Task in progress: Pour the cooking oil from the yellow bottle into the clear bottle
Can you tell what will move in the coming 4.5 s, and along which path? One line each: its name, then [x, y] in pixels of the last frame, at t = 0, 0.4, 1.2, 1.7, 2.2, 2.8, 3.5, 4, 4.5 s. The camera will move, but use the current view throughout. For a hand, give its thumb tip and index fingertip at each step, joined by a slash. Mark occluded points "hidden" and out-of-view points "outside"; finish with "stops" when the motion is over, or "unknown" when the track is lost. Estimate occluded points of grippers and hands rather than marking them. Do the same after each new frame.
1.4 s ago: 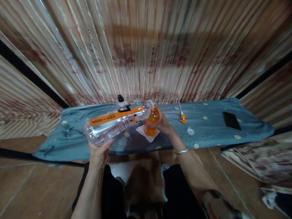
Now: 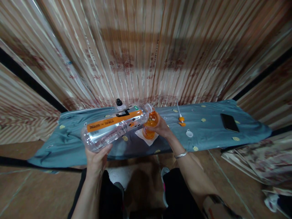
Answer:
left hand: [115, 141]/[101, 130] [116, 142]/[101, 129] [116, 142]/[101, 129] [115, 140]/[99, 126] [116, 141]/[100, 126] [117, 141]/[102, 130] [117, 141]/[101, 128] [117, 141]/[99, 124] [116, 141]/[102, 128]

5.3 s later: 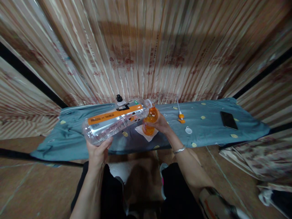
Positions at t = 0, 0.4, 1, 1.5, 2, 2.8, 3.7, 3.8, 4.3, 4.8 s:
left hand: [114, 135]/[102, 129] [115, 135]/[102, 130] [116, 135]/[102, 129] [114, 135]/[102, 127] [115, 135]/[101, 126] [115, 135]/[103, 125] [114, 134]/[103, 122] [114, 134]/[103, 123] [113, 136]/[100, 127] [114, 135]/[101, 128]

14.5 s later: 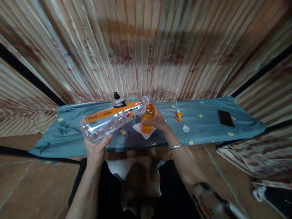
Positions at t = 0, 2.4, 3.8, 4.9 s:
right hand: [140, 122]/[145, 106] [139, 122]/[148, 100] stops

